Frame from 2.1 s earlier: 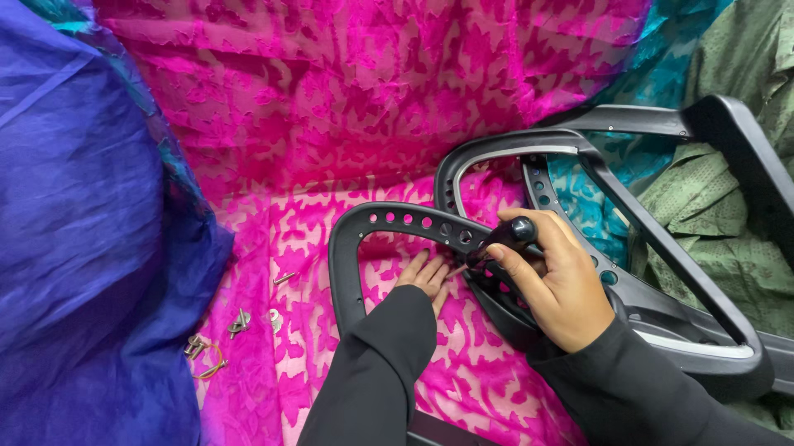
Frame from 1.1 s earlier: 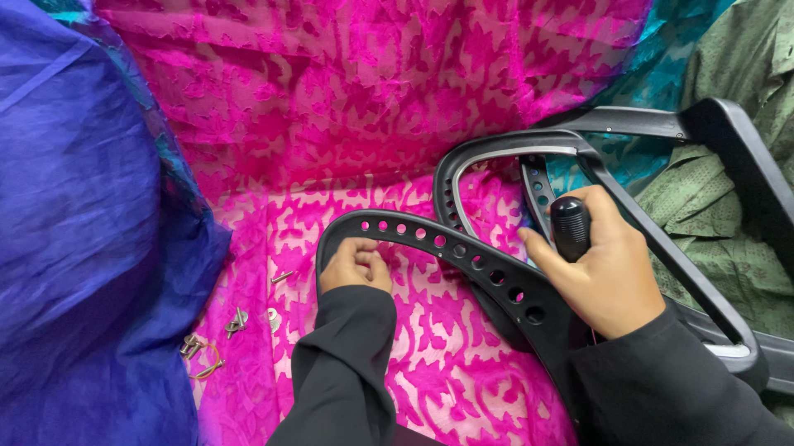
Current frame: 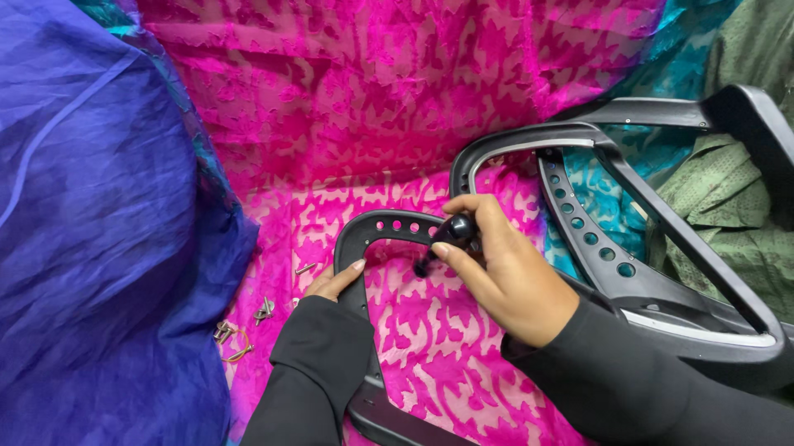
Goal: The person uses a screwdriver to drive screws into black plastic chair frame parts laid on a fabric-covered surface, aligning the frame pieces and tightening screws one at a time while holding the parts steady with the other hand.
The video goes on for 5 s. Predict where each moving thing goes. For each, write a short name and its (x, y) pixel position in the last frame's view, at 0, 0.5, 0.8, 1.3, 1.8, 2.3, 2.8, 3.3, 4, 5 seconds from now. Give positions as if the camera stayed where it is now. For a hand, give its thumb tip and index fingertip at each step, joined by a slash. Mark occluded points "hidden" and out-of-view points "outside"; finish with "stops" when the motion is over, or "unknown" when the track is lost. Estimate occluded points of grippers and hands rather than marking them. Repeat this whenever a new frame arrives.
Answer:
black-handled screwdriver: (447, 239) (414, 240) (421, 234) (428, 220) (426, 228) (420, 231) (406, 236) (402, 229) (422, 218) (411, 236)
black plastic chair armrest frame with holes: (416, 228) (394, 223) (396, 223) (395, 219) (398, 220) (395, 220) (388, 222) (386, 220) (388, 220) (396, 221)
left hand: (358, 270)/(361, 260) (365, 267)/(359, 237) (364, 264)/(359, 235) (363, 263)/(359, 235) (364, 257)/(360, 230) stops
right hand: (443, 251)/(452, 212) (416, 259)/(418, 214) (423, 254)/(430, 210) (436, 244)/(444, 194) (433, 251)/(436, 206) (425, 257)/(428, 211) (417, 262)/(399, 206) (407, 256)/(393, 196) (442, 237)/(438, 185) (426, 263)/(419, 220)

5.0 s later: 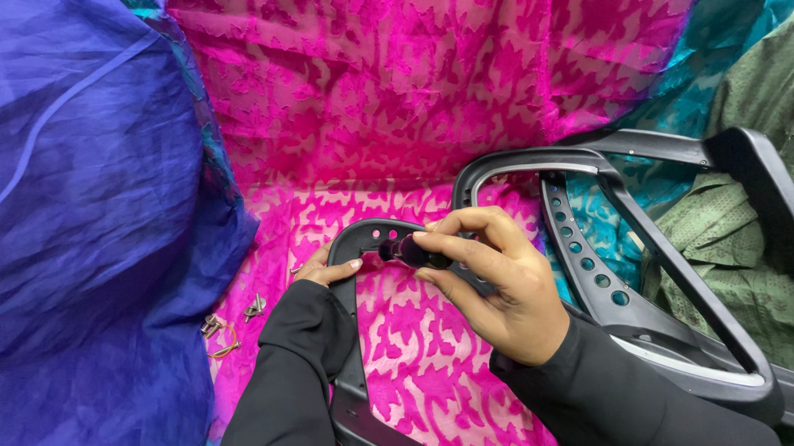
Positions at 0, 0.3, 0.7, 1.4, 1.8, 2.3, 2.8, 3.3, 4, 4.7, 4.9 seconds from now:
black-handled screwdriver: (409, 251) (410, 250) (395, 253) (409, 258) (417, 245) (408, 244) (415, 235) (455, 210) (457, 215) (432, 217) (430, 219)
black plastic chair armrest frame with holes: (390, 232) (391, 231) (387, 232) (393, 233) (388, 233) (387, 234) (394, 232) (438, 243) (440, 247) (418, 243) (419, 242)
left hand: (356, 264)/(350, 239) (356, 263)/(350, 238) (356, 264)/(352, 238) (358, 270)/(360, 249) (360, 269)/(364, 253) (365, 264)/(371, 255) (369, 263)/(371, 261) (355, 280)/(322, 232) (360, 279)/(360, 269) (358, 258)/(314, 238) (354, 259)/(315, 237)
right hand: (423, 280)/(419, 236) (427, 282)/(418, 236) (406, 282)/(401, 238) (401, 282)/(420, 236) (410, 264)/(422, 230) (404, 261)/(418, 228) (413, 252)/(425, 219) (453, 221)/(479, 186) (456, 228)/(486, 193) (432, 232)/(462, 192) (430, 236)/(459, 197)

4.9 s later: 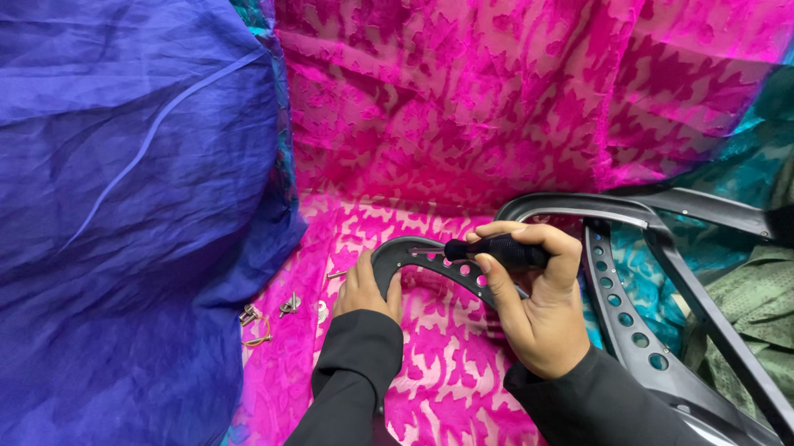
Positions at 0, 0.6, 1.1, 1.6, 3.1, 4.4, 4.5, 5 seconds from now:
black-handled screwdriver: (486, 250) (467, 261) (469, 267) (489, 268) (640, 359) (632, 387) (660, 369) (677, 287)
black plastic chair armrest frame with holes: (462, 270) (419, 251) (431, 254) (452, 263) (508, 318) (518, 333) (540, 336) (588, 321)
left hand: (397, 277)/(365, 250) (398, 277)/(366, 249) (397, 279)/(371, 255) (441, 287)/(447, 283) (486, 313)/(481, 291) (453, 289)/(463, 272) (460, 294)/(465, 273) (501, 374)/(486, 331)
right hand: (484, 266)/(518, 234) (460, 281)/(485, 245) (462, 288)/(488, 257) (485, 285)/(514, 256) (601, 339)/(634, 331) (618, 405)/(623, 364) (658, 403)/(650, 363) (689, 308)/(668, 269)

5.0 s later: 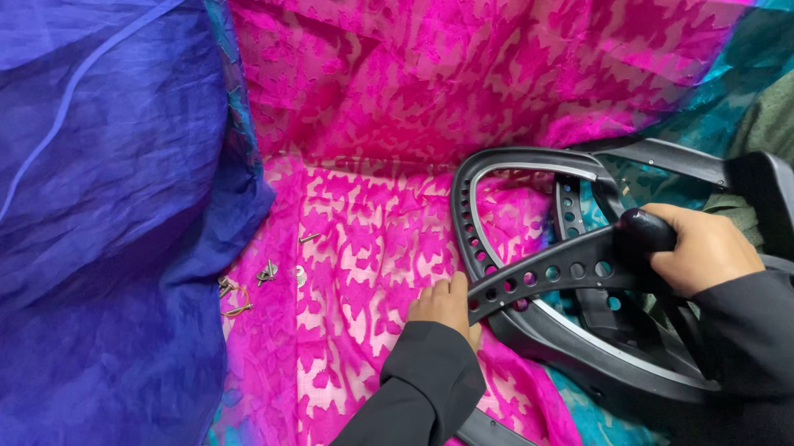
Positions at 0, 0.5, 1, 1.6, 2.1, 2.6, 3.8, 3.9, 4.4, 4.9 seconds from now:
black-handled screwdriver: (645, 235) (693, 248) (683, 280) (619, 309) (598, 283) (588, 274) (620, 335) (621, 339) (620, 355) (601, 346)
left hand: (474, 330)/(458, 289) (511, 321)/(458, 303) (507, 316)/(468, 308) (511, 321)/(466, 315) (506, 331)/(470, 334) (490, 308)/(473, 336) (496, 309)/(473, 269) (497, 307)/(471, 270) (493, 312)/(470, 268) (492, 312)/(471, 269)
right hand: (655, 256)/(637, 218) (637, 239)/(665, 237) (627, 268)/(643, 260) (590, 318)/(623, 305) (569, 298)/(604, 259) (580, 297)/(592, 231) (598, 329)/(674, 308) (601, 334)/(674, 321) (615, 354)/(682, 349) (587, 344)/(656, 331)

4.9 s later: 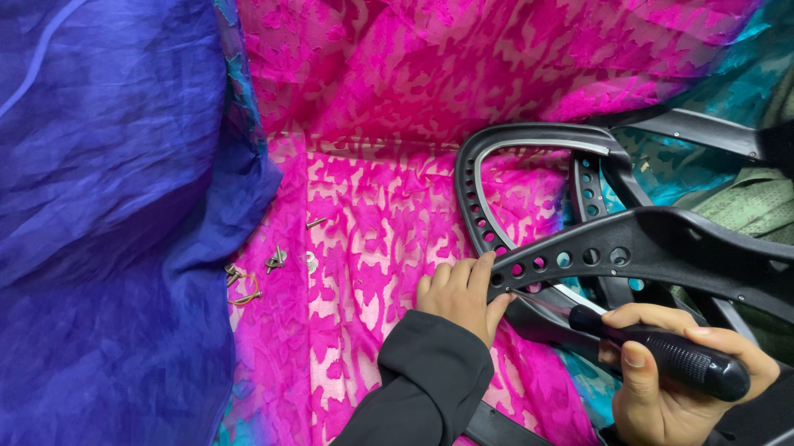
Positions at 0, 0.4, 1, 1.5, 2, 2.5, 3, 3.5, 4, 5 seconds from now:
black-handled screwdriver: (639, 342) (624, 336) (613, 320) (606, 317) (603, 314) (594, 302) (607, 311) (608, 314) (610, 303) (609, 287)
black plastic chair armrest frame with holes: (583, 253) (588, 254) (594, 256) (595, 259) (591, 256) (602, 257) (600, 258) (603, 262) (603, 258) (593, 250)
left hand: (511, 300)/(489, 253) (513, 302)/(491, 252) (514, 305)/(492, 256) (514, 305)/(495, 257) (511, 302)/(492, 254) (531, 342)/(568, 271) (564, 318)/(578, 283) (572, 325)/(576, 289) (563, 321)/(572, 280) (488, 321)/(480, 293)
right hand: (624, 339)/(703, 328) (612, 349)/(665, 313) (611, 342)/(669, 277) (607, 352)/(672, 306) (615, 348)/(668, 304) (611, 332)/(649, 296) (616, 338)/(667, 316) (621, 347)/(671, 302) (654, 322)/(679, 276) (621, 313)/(669, 277)

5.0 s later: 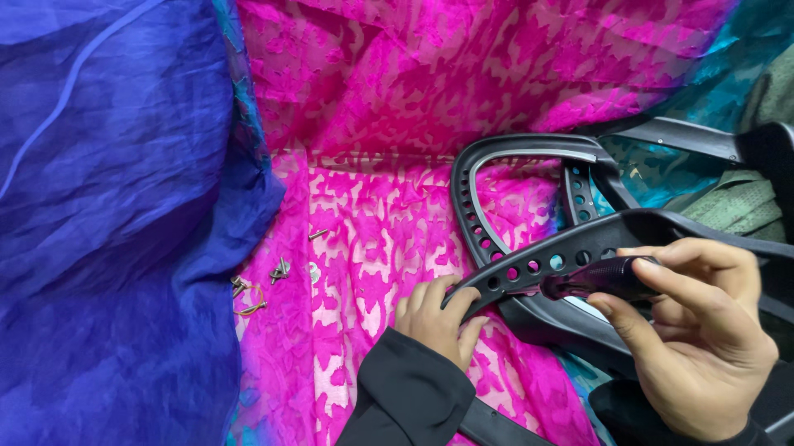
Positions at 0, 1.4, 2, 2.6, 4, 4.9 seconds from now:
black-handled screwdriver: (589, 280) (580, 299) (585, 303) (596, 297) (593, 239) (511, 261)
black plastic chair armrest frame with holes: (578, 250) (582, 253) (581, 253) (579, 249) (522, 249) (490, 196)
left hand: (482, 321)/(474, 293) (502, 303)/(495, 290) (504, 299)/(498, 283) (503, 301)/(495, 294) (486, 286)/(454, 275) (437, 271)/(405, 259)
right hand: (601, 304)/(642, 268) (570, 332)/(620, 293) (581, 331)/(622, 294) (564, 317)/(641, 286) (558, 254)/(644, 200) (505, 284)/(530, 256)

